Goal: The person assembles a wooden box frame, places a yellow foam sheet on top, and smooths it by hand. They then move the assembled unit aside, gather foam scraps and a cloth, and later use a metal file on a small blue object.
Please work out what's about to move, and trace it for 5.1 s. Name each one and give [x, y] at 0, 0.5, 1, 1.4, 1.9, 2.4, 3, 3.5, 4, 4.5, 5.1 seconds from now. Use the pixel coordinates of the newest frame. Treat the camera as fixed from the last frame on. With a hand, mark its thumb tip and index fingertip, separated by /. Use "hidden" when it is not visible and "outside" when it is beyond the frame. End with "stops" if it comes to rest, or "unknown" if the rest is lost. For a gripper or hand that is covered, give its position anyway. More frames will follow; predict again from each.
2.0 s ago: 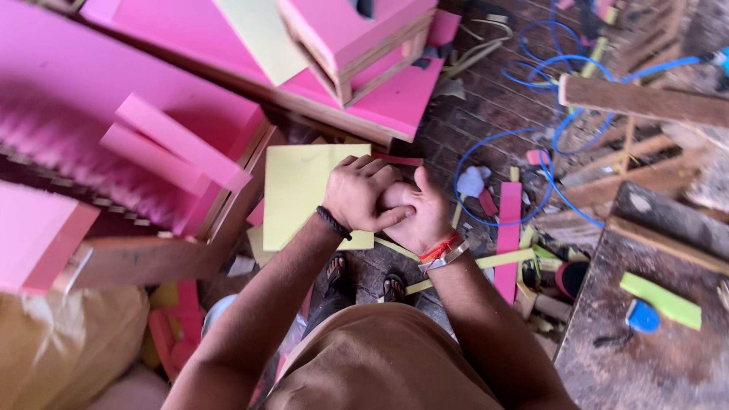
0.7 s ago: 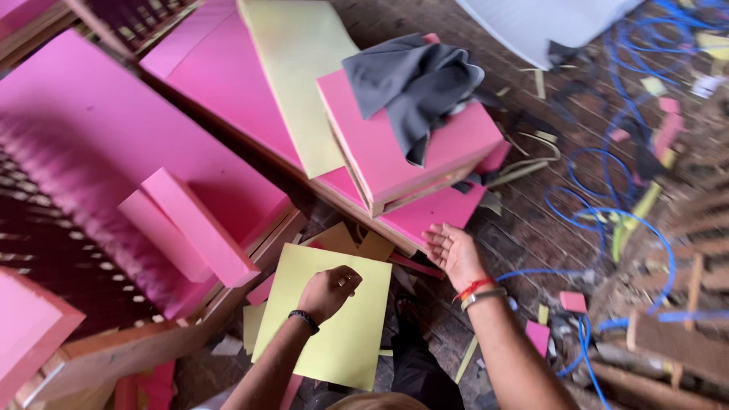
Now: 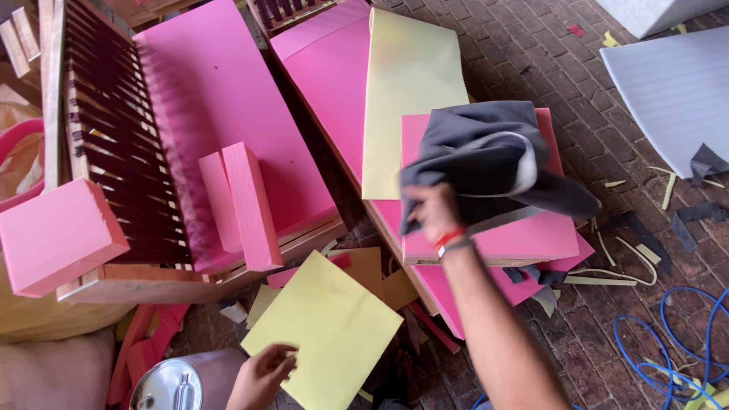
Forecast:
grey cloth with pale backing: [490, 165] [323, 306] [234, 351] [145, 402] [319, 303] [450, 304] [356, 333] [269, 328] [262, 323] [266, 350] [274, 372]
left hand: [296, 355]/[298, 349] [277, 368]/[263, 338] [196, 374]/[199, 367] [178, 399]/[167, 372] [137, 344]/[147, 338] [87, 366]/[101, 354] [262, 339]/[273, 328] [328, 362]/[318, 332] [182, 293]/[190, 296] [144, 358]/[146, 358] [200, 362]/[206, 364]
right hand: [408, 186]/[406, 189] [267, 349]/[267, 350] [137, 399]/[141, 394] [126, 390]/[145, 382] [373, 246]/[375, 229] [598, 267]/[561, 226] [391, 307]/[382, 248] [346, 317]/[332, 277] [391, 237]/[382, 228] [407, 270]/[399, 266] [363, 331]/[360, 322]

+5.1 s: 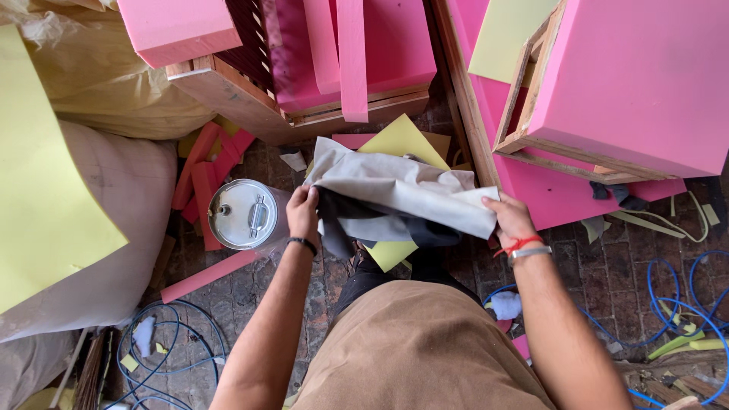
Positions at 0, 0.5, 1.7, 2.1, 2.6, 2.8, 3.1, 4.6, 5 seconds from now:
grey cloth with pale backing: [401, 203] [401, 192] [426, 202] [395, 179] [388, 188] [383, 200] [387, 200] [385, 214] [385, 214]
left hand: [316, 179]/[321, 182] [357, 222]/[362, 223] [382, 188]/[377, 187] [419, 160]/[421, 178] [364, 188]/[372, 189] [362, 194]/[368, 196] [360, 196]/[367, 197] [409, 255]/[418, 258] [424, 301]/[429, 293]
right hand: [482, 194]/[477, 186] [471, 196]/[469, 189] [475, 179]/[472, 160] [419, 210]/[433, 176] [418, 191]/[423, 177] [410, 193]/[415, 176] [413, 198]/[413, 191] [508, 273]/[515, 267] [560, 356]/[547, 355]

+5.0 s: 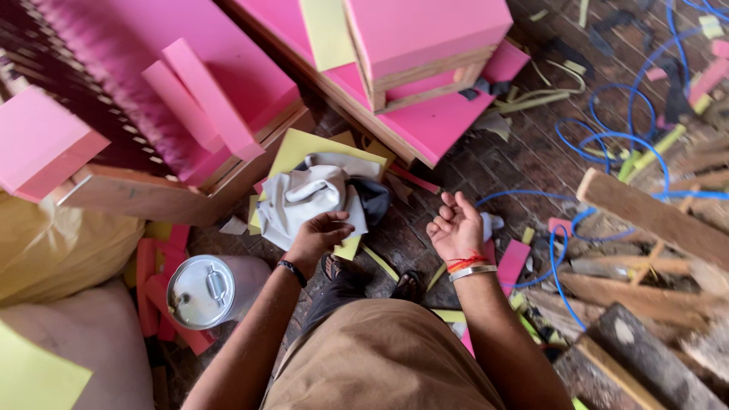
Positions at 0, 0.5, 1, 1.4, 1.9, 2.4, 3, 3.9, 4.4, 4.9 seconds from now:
left hand: [344, 224]/[348, 217] [360, 241]/[370, 224] [359, 327]/[379, 319] [357, 398]/[371, 388] outside outside [427, 349]/[406, 353] [435, 296]/[418, 304] outside outside
right hand: [458, 188]/[448, 194] [488, 267]/[471, 280] outside outside outside outside outside outside outside outside

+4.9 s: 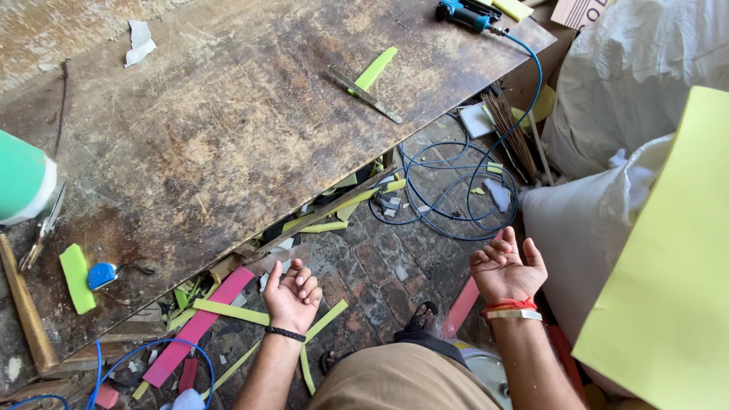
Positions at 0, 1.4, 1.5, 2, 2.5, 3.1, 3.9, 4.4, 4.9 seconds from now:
lime green foam strip: [375, 69] [375, 69] [383, 72] [380, 65] [397, 44] [386, 63] [363, 99] [373, 274] [374, 317]
bunch of pale yellow foam strips: [510, 8] [510, 8] [510, 8] [510, 8] outside [467, 11] [356, 98] [326, 191] [302, 312]
left hand: [277, 259]/[297, 266] [397, 85]/[391, 80] [391, 85]/[383, 76] [377, 74]/[375, 54] [402, 48]/[387, 31] [393, 57]/[373, 52] [356, 103]/[347, 91] [347, 276]/[349, 283] [355, 303]/[340, 334]
right hand: [530, 239]/[511, 230] [588, 115]/[572, 105] [588, 110]/[573, 101] [532, 66]/[525, 68] outside outside [366, 93]/[344, 86] [281, 179]/[284, 185] [269, 300]/[254, 311]

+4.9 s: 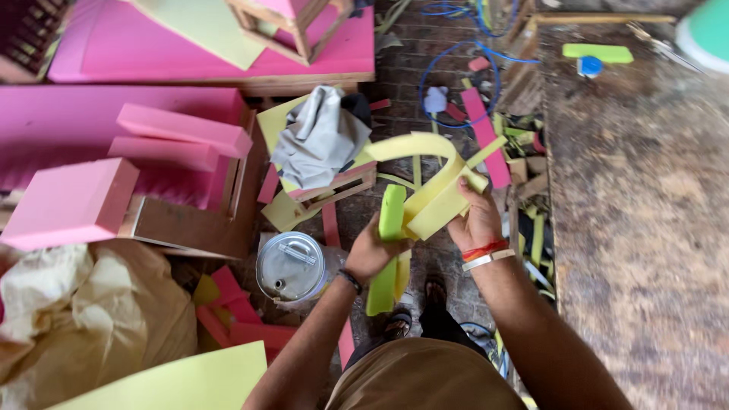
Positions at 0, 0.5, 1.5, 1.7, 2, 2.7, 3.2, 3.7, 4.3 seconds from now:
lime green foam strip: [387, 245] [406, 220] [300, 207] [293, 212] [296, 179] [253, 197] [271, 203] [276, 208] [252, 249]
bunch of pale yellow foam strips: [433, 199] [440, 163] [310, 172] [304, 175] [296, 166] [238, 192] [257, 182] [255, 184] [268, 221]
left hand: [408, 238]/[397, 213] [426, 196]/[416, 197] [285, 161]/[280, 168] [280, 171]/[271, 175] [267, 147]/[258, 148] [219, 156]/[193, 131] [218, 146]/[210, 143] [218, 150]/[214, 150] [212, 189]/[209, 183]
right hand: [462, 179]/[462, 166] [464, 130]/[458, 122] [295, 132]/[294, 131] [275, 130]/[270, 135] [266, 118]/[266, 120] [255, 133]/[248, 144] [233, 124]/[229, 133] [233, 98]/[230, 101] [230, 159]/[218, 164]

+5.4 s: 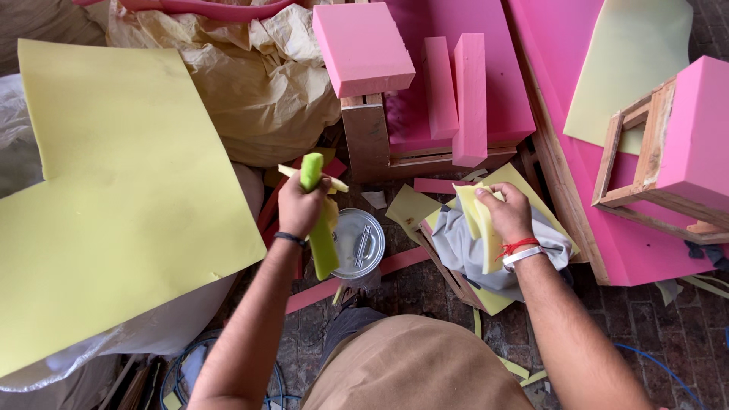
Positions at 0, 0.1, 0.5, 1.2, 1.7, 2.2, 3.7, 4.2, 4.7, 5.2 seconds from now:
lime green foam strip: [317, 216] [310, 218] [339, 193] [316, 201] stops
bunch of pale yellow foam strips: [478, 222] [467, 228] [342, 175] [353, 199] stops
left hand: [327, 183]/[326, 180] [318, 182]/[318, 181] [296, 152]/[276, 138] [270, 200]/[302, 193] [322, 202]/[354, 208] [393, 218]/[420, 234] [318, 218]/[348, 215] [323, 219]/[352, 219] [299, 228]/[326, 225] [329, 195]/[359, 194]
right hand: [474, 192]/[477, 194] [461, 196]/[465, 200] [388, 143]/[398, 128] [442, 210]/[422, 211] [508, 305]/[488, 293] [544, 407]/[529, 390] [508, 257]/[497, 259] [477, 263]/[471, 265] [456, 254]/[450, 255] [480, 264]/[472, 264]

